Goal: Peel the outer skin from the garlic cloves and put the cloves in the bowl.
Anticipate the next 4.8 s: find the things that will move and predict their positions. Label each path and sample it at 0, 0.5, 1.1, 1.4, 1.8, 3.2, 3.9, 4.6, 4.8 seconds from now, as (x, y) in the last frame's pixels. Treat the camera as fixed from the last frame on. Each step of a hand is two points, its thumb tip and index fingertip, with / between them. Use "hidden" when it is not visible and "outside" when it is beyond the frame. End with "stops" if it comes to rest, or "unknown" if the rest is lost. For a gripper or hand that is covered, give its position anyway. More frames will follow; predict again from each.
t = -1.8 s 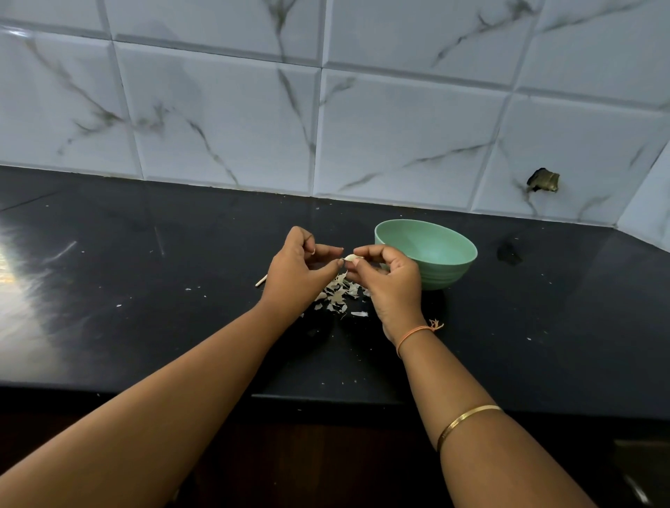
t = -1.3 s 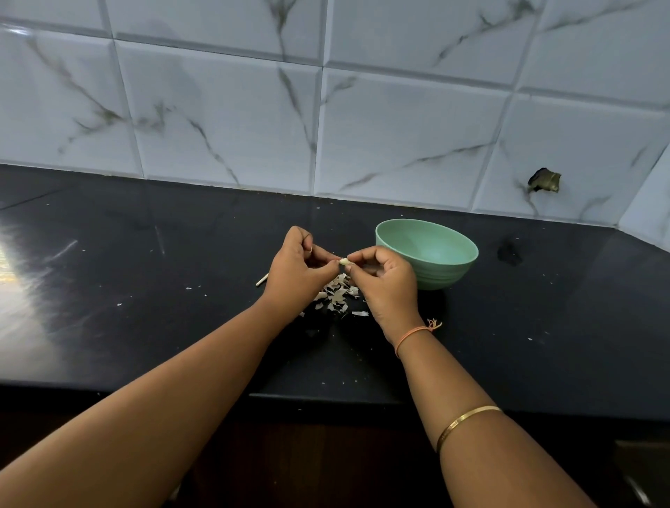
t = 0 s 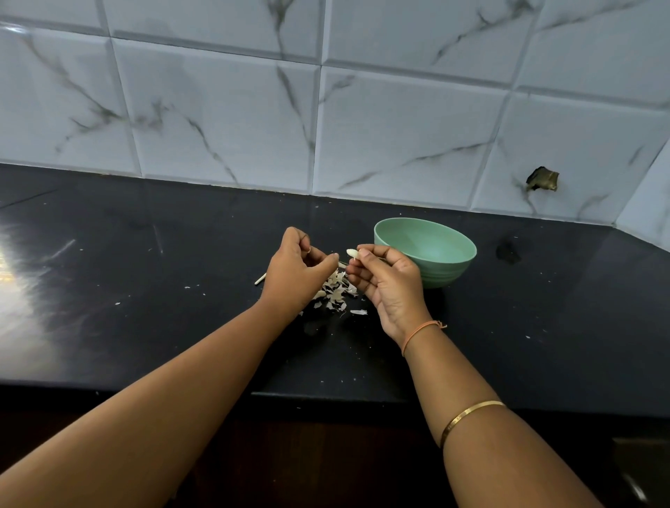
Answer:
small white garlic clove: (353, 252) (346, 252) (346, 256) (349, 254) (353, 234) hidden hidden hidden hidden
plump ivory garlic clove: hidden hidden hidden hidden hidden (317, 291) (345, 261) (355, 242) (365, 222)
left hand: (334, 252)/(311, 251) (341, 256)/(313, 251) (315, 252)/(299, 247) (322, 243)/(300, 247) (312, 239)/(290, 245) (304, 239)/(286, 243) stops
right hand: (359, 250)/(355, 249) (348, 257)/(345, 249) (352, 260)/(345, 248) (350, 257)/(347, 250) (356, 234)/(354, 231) (321, 289)/(314, 282) (353, 265)/(342, 259) (363, 240)/(356, 241) (376, 231)/(366, 228)

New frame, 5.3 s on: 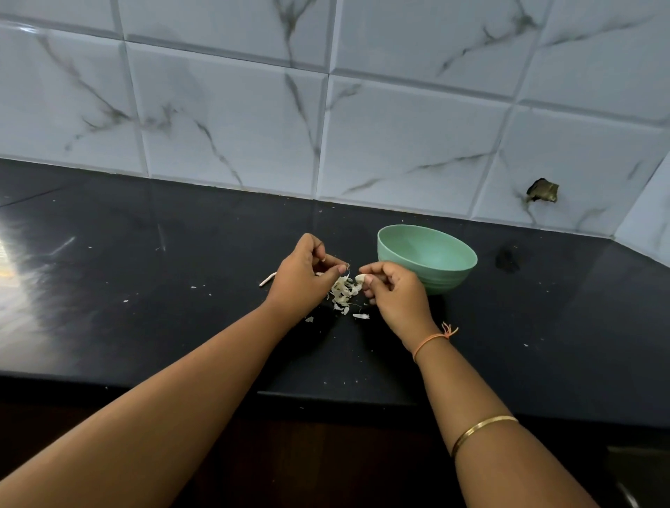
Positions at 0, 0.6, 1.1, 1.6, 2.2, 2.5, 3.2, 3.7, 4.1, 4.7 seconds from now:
left hand: (341, 265)/(322, 259) (350, 275)/(327, 264) (343, 274)/(324, 263) (330, 271)/(320, 262) (345, 272)/(324, 264) (348, 276)/(326, 267) (349, 269)/(322, 261) (341, 273)/(319, 261) (340, 273)/(320, 259) (345, 269)/(321, 258)
right hand: (367, 277)/(358, 272) (356, 275)/(350, 271) (351, 280)/(345, 268) (356, 273)/(351, 267) (353, 278)/(355, 278) (355, 276)/(359, 276) (362, 275)/(354, 270) (357, 275)/(351, 264) stops

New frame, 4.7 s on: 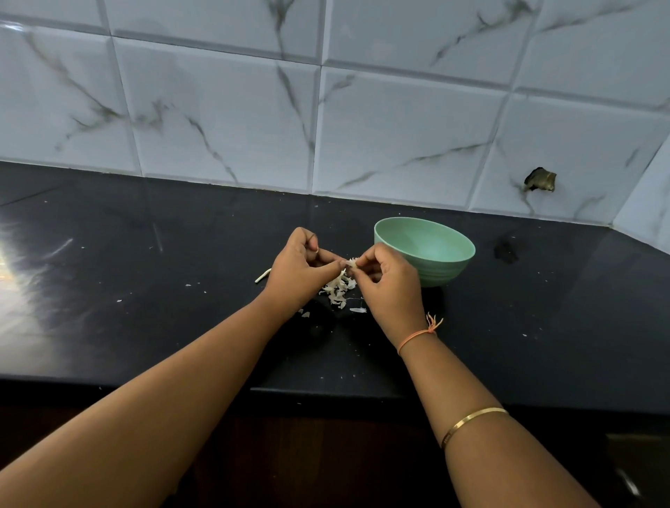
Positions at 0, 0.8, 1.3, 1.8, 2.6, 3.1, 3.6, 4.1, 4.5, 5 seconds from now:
right hand: (351, 268)/(357, 267) (354, 271)/(360, 275) (348, 265)/(348, 254) (350, 265)/(359, 259) (348, 267)/(355, 268) (348, 267)/(353, 269) (346, 266)/(353, 269) (343, 265)/(356, 271) (341, 268)/(351, 273) (347, 268)/(348, 260)

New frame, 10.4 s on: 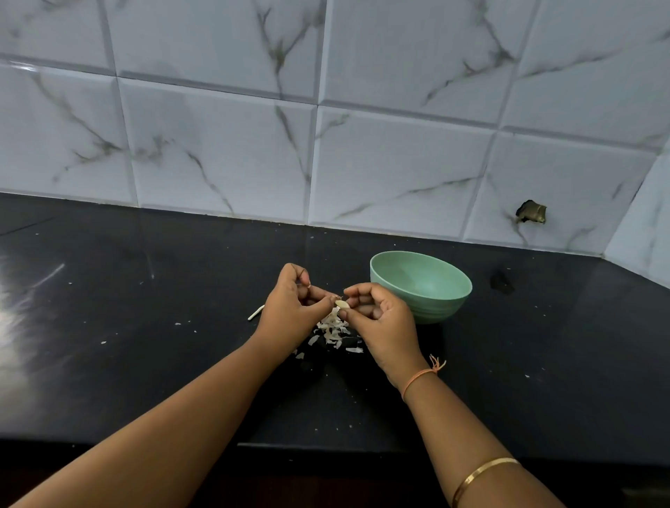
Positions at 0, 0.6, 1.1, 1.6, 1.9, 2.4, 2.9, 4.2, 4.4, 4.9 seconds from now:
right hand: (336, 311)/(341, 294) (345, 300)/(341, 282) (341, 306)/(340, 300) (338, 309)/(338, 303) (340, 308)/(341, 291) (346, 304)/(338, 287) (336, 311)/(334, 291) (342, 310)/(347, 293) (341, 311)/(347, 295) (347, 301)/(348, 298)

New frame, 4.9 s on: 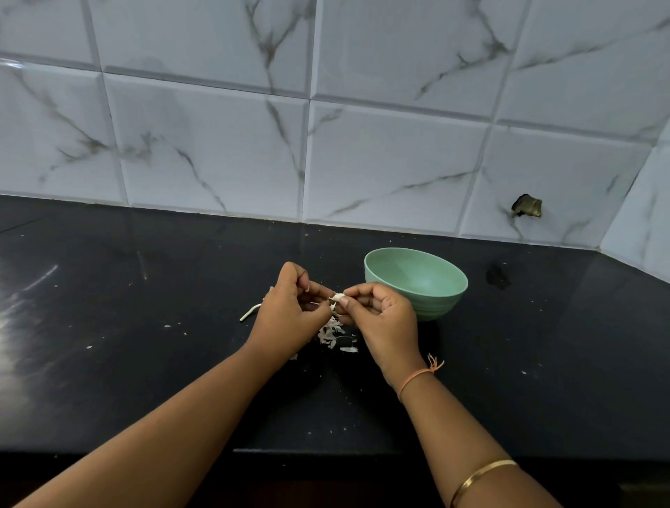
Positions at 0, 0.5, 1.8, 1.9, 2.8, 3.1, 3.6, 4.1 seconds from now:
left hand: (326, 303)/(308, 290) (324, 301)/(303, 289) (321, 292)/(301, 287) (327, 297)/(306, 287) (314, 294)/(296, 285) (316, 300)/(303, 285) (330, 302)/(311, 288) (326, 292)/(307, 281)
right hand: (341, 300)/(341, 297) (338, 303)/(339, 301) (341, 304)/(336, 294) (341, 304)/(337, 296) (331, 311)/(333, 300) (338, 305)/(334, 294) stops

